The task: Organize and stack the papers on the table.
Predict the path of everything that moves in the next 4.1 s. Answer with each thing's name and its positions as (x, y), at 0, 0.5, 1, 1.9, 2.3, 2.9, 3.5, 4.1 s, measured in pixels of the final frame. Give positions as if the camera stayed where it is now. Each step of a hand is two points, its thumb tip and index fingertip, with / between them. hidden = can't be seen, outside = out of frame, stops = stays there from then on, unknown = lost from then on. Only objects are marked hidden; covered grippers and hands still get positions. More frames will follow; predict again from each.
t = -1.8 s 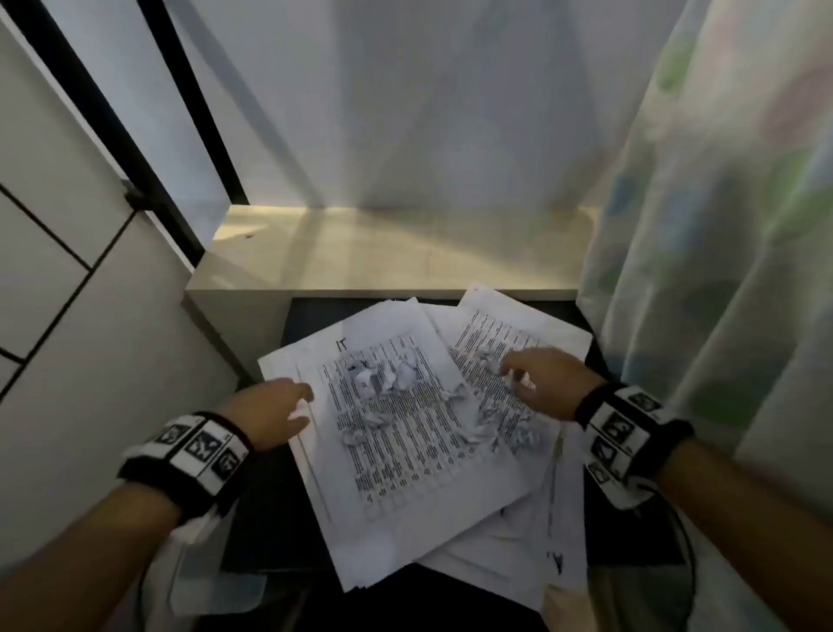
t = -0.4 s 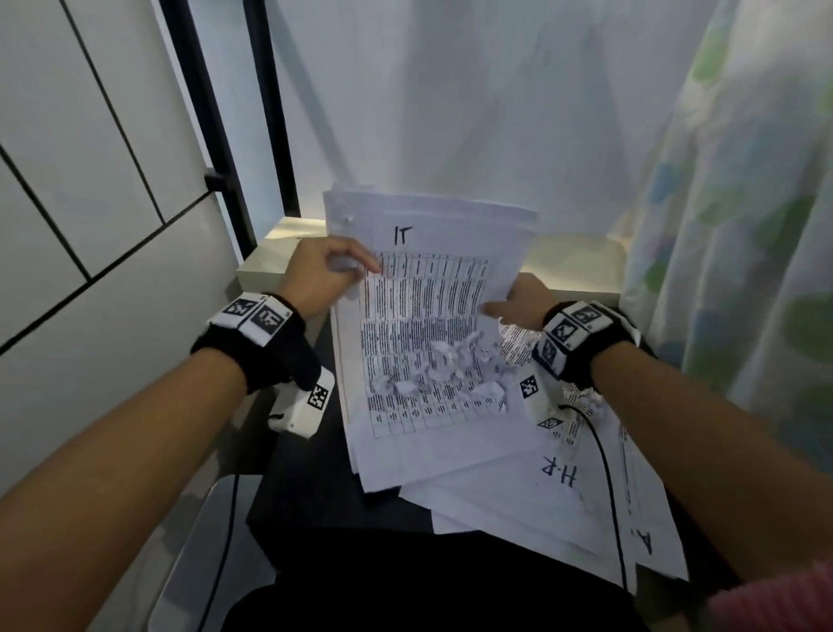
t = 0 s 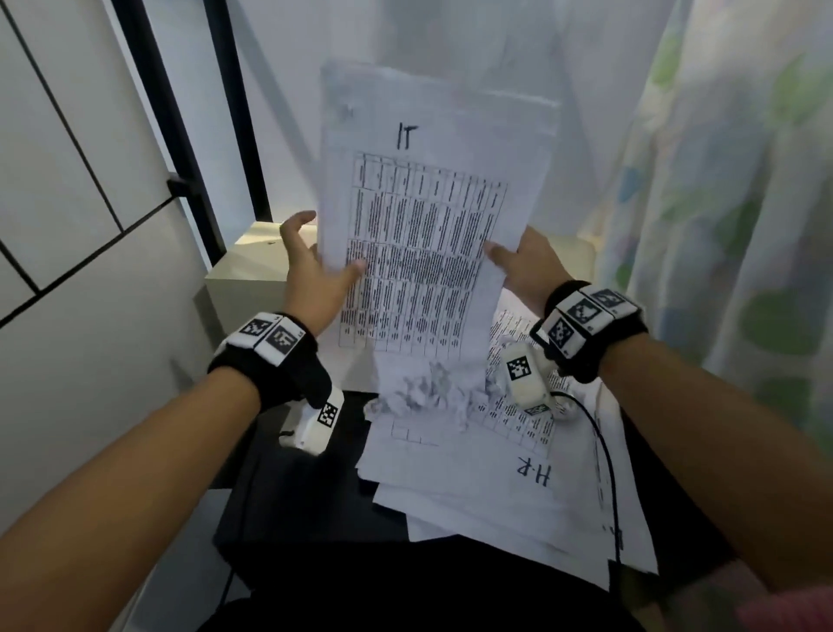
stack of printed papers marked IT: (423, 248) (551, 177) (553, 327) (496, 386) (493, 387) (493, 310) (505, 295) (506, 188)
printed sheets marked HR: (482, 443) (482, 443) (449, 440) (416, 399) (410, 393) (398, 285) (394, 240) (402, 132)
bunch of crumpled paper scraps: (427, 391) (427, 391) hidden hidden hidden (406, 317) (424, 352) (442, 389)
left hand: (363, 259)/(324, 220) (414, 307)/(406, 299) (435, 355)/(392, 323) (432, 347)/(420, 343) (436, 350)/(421, 323) (428, 280)/(409, 238) (400, 228)/(376, 191) (422, 165)/(402, 108)
right hand: (484, 241)/(479, 231) (594, 180)/(606, 169) (609, 306)/(613, 300) (561, 367)/(569, 368) (553, 365)/(561, 365) (558, 282)/(568, 273) (569, 247)/(572, 239) (583, 160)/(581, 165)

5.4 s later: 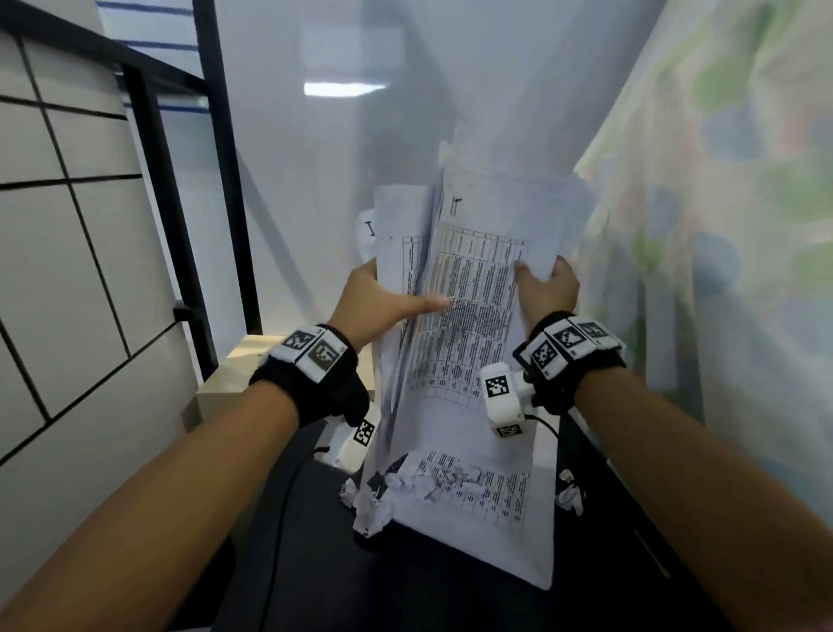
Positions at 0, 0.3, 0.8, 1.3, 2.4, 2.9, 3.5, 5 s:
stack of printed papers marked IT: (471, 319) (456, 312) (437, 350) (435, 317) (411, 343) (451, 313) (523, 275) (484, 268)
printed paper document: (479, 502) (479, 502) (479, 502) (479, 502) (479, 502) (479, 502) (494, 473) (433, 424)
left hand: (449, 298)/(425, 270) (405, 285)/(364, 273) (393, 328)/(394, 294) (392, 276)/(368, 247) (362, 336)/(346, 315) (389, 361)/(358, 338) (454, 454)/(432, 440) (396, 365)/(392, 336)
right hand: (519, 257)/(525, 255) (511, 265)/(536, 256) (491, 320)/(493, 299) (474, 272)/(502, 247) (454, 336)/(463, 319) (487, 317)/(496, 312) (563, 287)/(574, 277) (520, 275)/(524, 268)

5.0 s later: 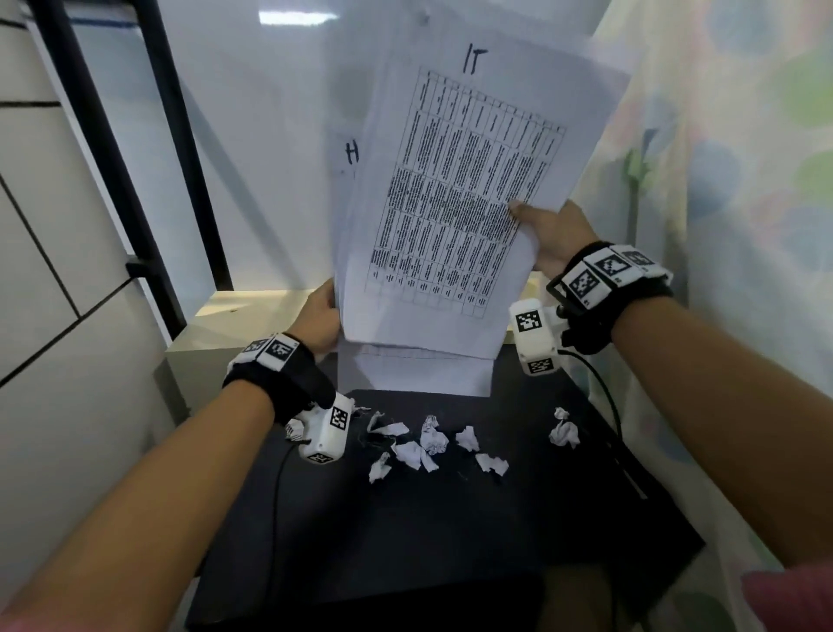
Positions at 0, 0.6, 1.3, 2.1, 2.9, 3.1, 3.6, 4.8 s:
stack of printed papers marked IT: (466, 202) (447, 228) (422, 294) (422, 267) (404, 351) (413, 373) (416, 380) (416, 388)
left hand: (375, 312)/(369, 282) (390, 267)/(358, 234) (369, 279)/(354, 258) (352, 236)/(327, 214) (314, 315)/(304, 281) (322, 321)/(322, 300) (329, 366)/(326, 360) (341, 311)/(330, 284)
right hand: (505, 207)/(508, 201) (478, 226)/(490, 215) (487, 260)/(486, 244) (475, 241)/(487, 220) (483, 330)/(486, 298) (485, 345)/(494, 311) (483, 377)/(495, 339) (491, 426)/(501, 382)

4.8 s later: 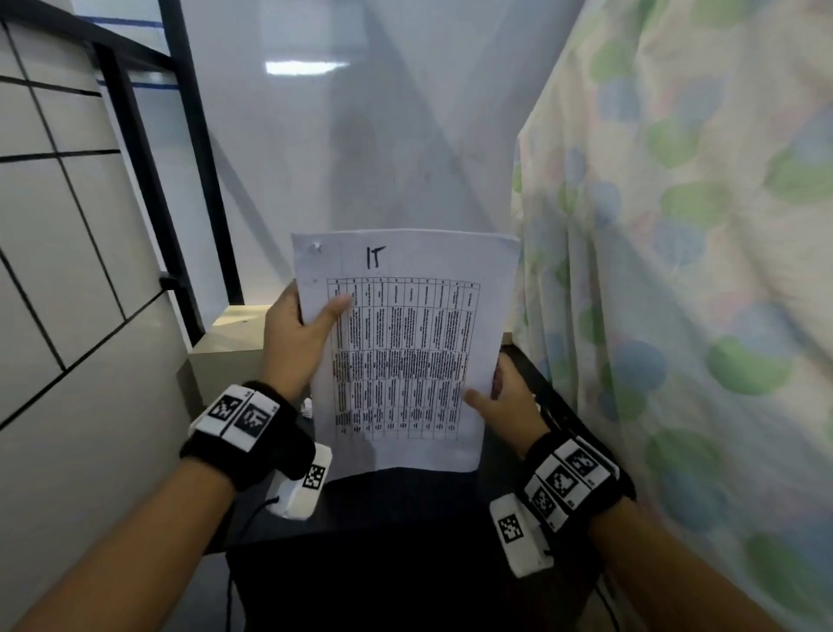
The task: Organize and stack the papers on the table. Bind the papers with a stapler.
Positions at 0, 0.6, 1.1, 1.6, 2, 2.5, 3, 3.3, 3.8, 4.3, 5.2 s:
stack of printed papers marked IT: (401, 354) (397, 352) (402, 357) (394, 356) (403, 360) (405, 362) (408, 365) (398, 368) (398, 364) (391, 356) (353, 305)
black stapler: hidden (550, 406) (559, 194) (389, 171) (320, 179) (319, 175) (310, 178) (314, 172) (545, 196) (542, 401) hidden
left hand: (346, 292)/(338, 275) (336, 287)/(332, 271) (332, 266)/(337, 252) (331, 266)/(340, 252) (339, 280)/(344, 294) (340, 288)/(340, 303) (340, 283)/(335, 308) (343, 285)/(327, 307) (347, 275)/(353, 276) (329, 258)/(331, 249) (250, 187)/(258, 190)
right hand: (460, 388)/(469, 357) (544, 431)/(555, 409) (523, 180)/(545, 177) (344, 148)/(385, 129) (268, 150)/(299, 156) (285, 169)/(298, 185) (273, 173)/(287, 183) (286, 173)/(296, 183) (542, 160)/(549, 154) (525, 417)/(549, 404) (453, 385)/(440, 382)

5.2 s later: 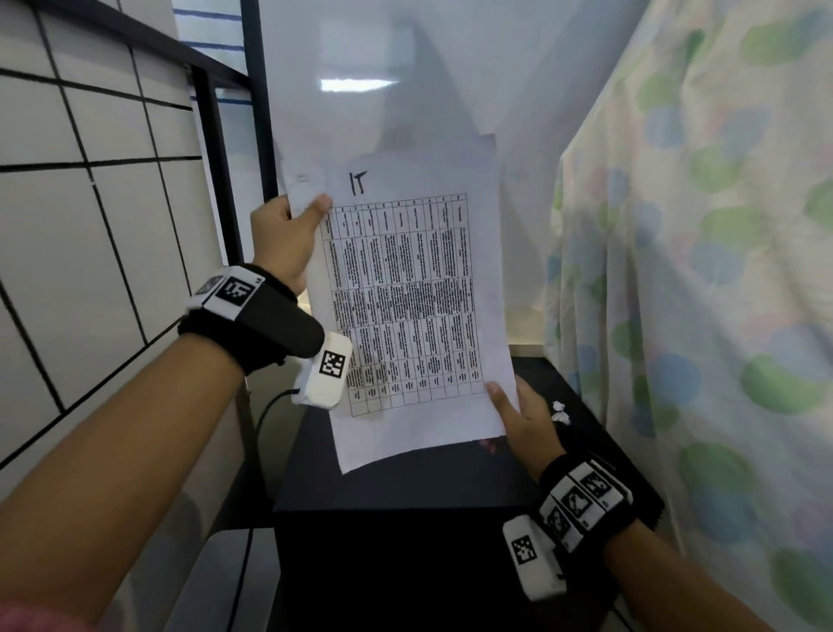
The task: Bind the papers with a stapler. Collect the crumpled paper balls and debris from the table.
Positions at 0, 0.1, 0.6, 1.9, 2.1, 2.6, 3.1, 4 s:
stack of printed papers marked IT: (404, 302) (403, 311) (324, 367) (383, 402) (379, 416) (375, 420) (386, 407) (386, 407)
bunch of crumpled paper scraps: hidden hidden (505, 411) (505, 411) (505, 411) (505, 411) (495, 395) (497, 399)
left hand: (328, 194)/(333, 197) (327, 204)/(326, 207) (277, 401)/(275, 394) (343, 406)/(337, 402) (338, 429)/(330, 424) (328, 447)/(301, 420) (406, 413)/(409, 395) (490, 418)/(494, 383)
right hand: (489, 383)/(477, 380) (494, 378)/(480, 376) (393, 413)/(393, 412) (436, 443)/(431, 420) (429, 458)/(428, 430) (426, 465)/(434, 445) (498, 422)/(485, 412) (504, 430)/(495, 405)

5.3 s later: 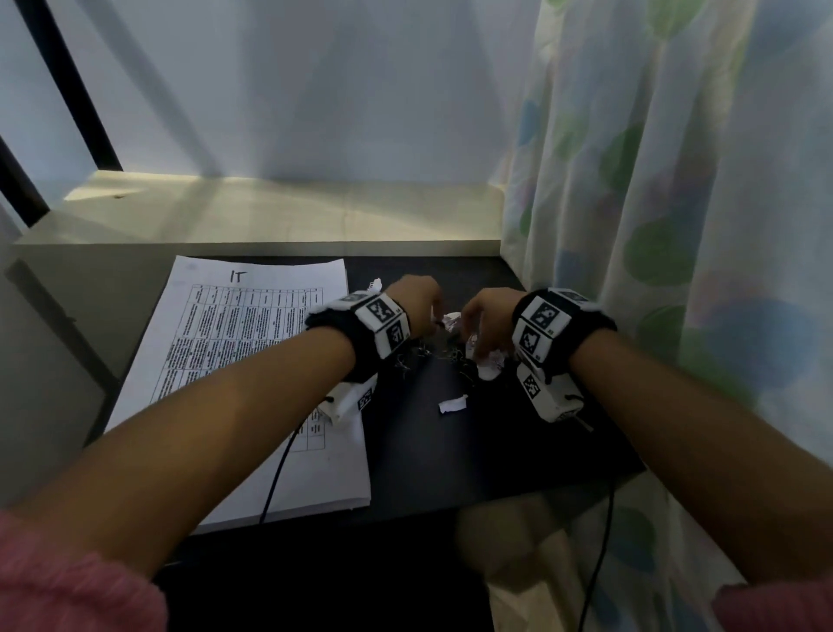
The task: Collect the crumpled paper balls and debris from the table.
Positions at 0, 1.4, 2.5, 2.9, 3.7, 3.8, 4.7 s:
bunch of crumpled paper scraps: (450, 324) (401, 283) stops
small crumpled paper ball: (487, 361) hidden (488, 314) (488, 314) (488, 314) (488, 314) (474, 314)
left hand: (434, 326)/(439, 318) (397, 336)/(406, 327) (414, 364)/(404, 372) (405, 363)/(403, 356) (403, 349)/(414, 341) (409, 366)/(418, 357) (429, 377)/(422, 359)
right hand: (476, 358)/(468, 338) (431, 332)/(424, 323) (440, 359)/(440, 351) (440, 360)/(435, 359) (456, 362)/(444, 358) (457, 367)/(447, 364) (478, 338)/(465, 333)

